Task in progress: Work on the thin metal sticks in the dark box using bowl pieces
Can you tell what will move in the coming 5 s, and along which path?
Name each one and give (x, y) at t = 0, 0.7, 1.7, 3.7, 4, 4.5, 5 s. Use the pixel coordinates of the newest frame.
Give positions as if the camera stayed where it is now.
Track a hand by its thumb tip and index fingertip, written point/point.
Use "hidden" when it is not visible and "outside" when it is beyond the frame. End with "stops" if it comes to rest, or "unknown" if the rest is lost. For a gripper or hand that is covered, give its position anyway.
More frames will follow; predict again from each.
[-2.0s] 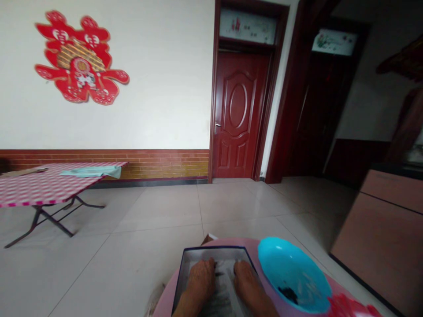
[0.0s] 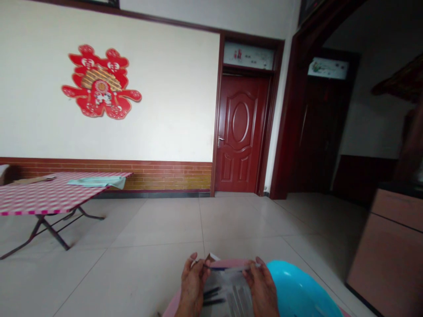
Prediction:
clear pen barrel: (226, 266) (229, 265) (218, 262) (222, 272) (224, 271) (222, 267) (223, 272)
left hand: (204, 258)/(196, 255) (213, 262)/(211, 260) (205, 254)/(208, 253) (222, 278)/(227, 268) (223, 275)/(227, 266) (222, 273)/(228, 262) (222, 276)/(231, 263)
right hand: (253, 261)/(256, 257) (249, 262)/(251, 259) (231, 268)/(230, 266) unknown

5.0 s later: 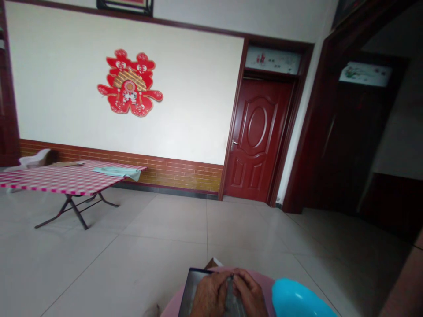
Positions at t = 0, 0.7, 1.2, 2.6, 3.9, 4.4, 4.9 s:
left hand: (228, 283)/(238, 271) (227, 281)/(235, 272) (226, 279)/(233, 271) (223, 280)/(230, 274) (224, 282)/(230, 279) (224, 285)/(230, 285) (223, 283)/(230, 281)

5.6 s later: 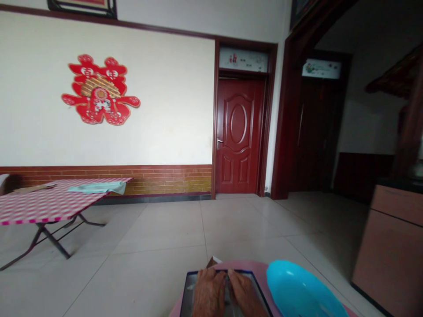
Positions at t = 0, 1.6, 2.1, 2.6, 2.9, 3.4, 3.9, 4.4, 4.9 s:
clear pen barrel: (224, 275) (225, 275) (227, 277) (227, 277) (225, 279) (226, 277) (224, 276) (212, 266) (212, 275)
left hand: (220, 281)/(227, 276) (224, 283)/(230, 283) (224, 282)/(230, 282) (224, 283)/(230, 284) (224, 283)/(230, 284) (225, 284)/(230, 286) (225, 281)/(230, 279) (212, 261)/(215, 270) (216, 266)/(216, 260)

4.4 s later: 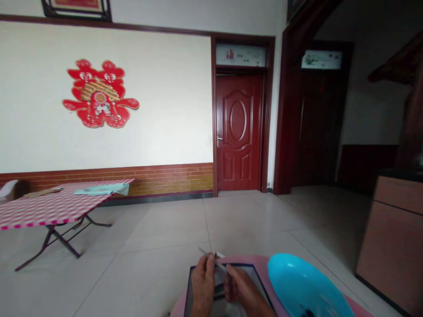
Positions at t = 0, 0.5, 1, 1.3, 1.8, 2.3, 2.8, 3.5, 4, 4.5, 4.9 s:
clear pen barrel: (213, 260) (213, 268) (220, 261) (219, 264) (218, 270) (218, 271) (216, 269) (217, 268) (217, 265) (218, 272) (217, 271)
left hand: (213, 255)/(216, 263) (217, 259)/(217, 254) (218, 268)/(219, 257) (217, 271)/(221, 262) (216, 275)/(220, 266) (216, 276)/(221, 267) (214, 275)/(218, 265) (214, 275)/(218, 265) (216, 272)/(219, 263) (219, 275)/(223, 269) (217, 275)/(222, 267)
right hand: (227, 262)/(224, 277) (243, 251)/(236, 264) (240, 268)/(234, 267) (239, 285)/(232, 280) (243, 300)/(234, 286) (249, 301)/(236, 285) (247, 298)/(237, 285) (244, 297)/(235, 287) (243, 286)/(238, 282) (310, 295)/(300, 294) (320, 313)/(306, 306)

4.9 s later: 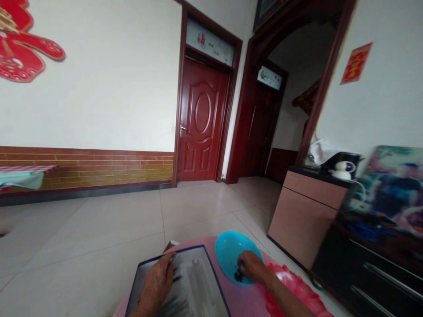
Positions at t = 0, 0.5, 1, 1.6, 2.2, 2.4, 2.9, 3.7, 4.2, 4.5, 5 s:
clear pen barrel: (171, 260) (175, 262) (177, 255) (179, 254) (181, 251) (182, 251) (180, 251) (183, 253) (183, 251) (183, 252) (183, 256)
translucent pen cap: hidden hidden hidden hidden hidden hidden hidden hidden (194, 244) (190, 250) (189, 254)
left hand: (171, 263)/(176, 255) (173, 268)/(179, 261) (175, 261)/(179, 258) (175, 256)/(180, 249) (176, 258)/(182, 251) (178, 256)/(182, 248) (181, 256)/(183, 248) (180, 256)/(185, 249) (178, 257)/(183, 249) (180, 258)/(186, 249) (181, 262)/(188, 251)
right hand: (248, 269)/(240, 267) (241, 263)/(239, 261) (185, 254)/(184, 249) (187, 257)/(185, 250) unknown

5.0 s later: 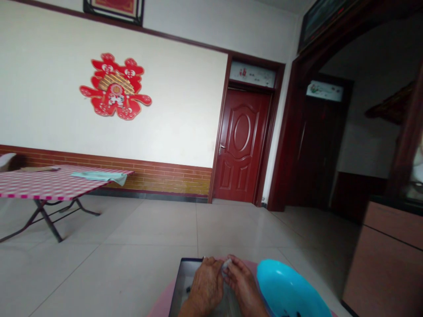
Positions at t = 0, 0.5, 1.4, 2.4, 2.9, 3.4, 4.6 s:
clear pen barrel: (220, 266) (221, 264) (224, 270) (221, 270) (218, 272) hidden (205, 282)
left hand: (218, 271)/(225, 264) (219, 271)/(225, 266) (231, 266)/(234, 278) (224, 270)/(229, 266) (221, 271)/(226, 268) unknown
right hand: (229, 262)/(228, 257) (230, 262)/(229, 256) (234, 256)/(228, 249) (229, 261)/(226, 257) (231, 258)/(227, 255) (238, 255)/(233, 253) (233, 269)/(231, 265)

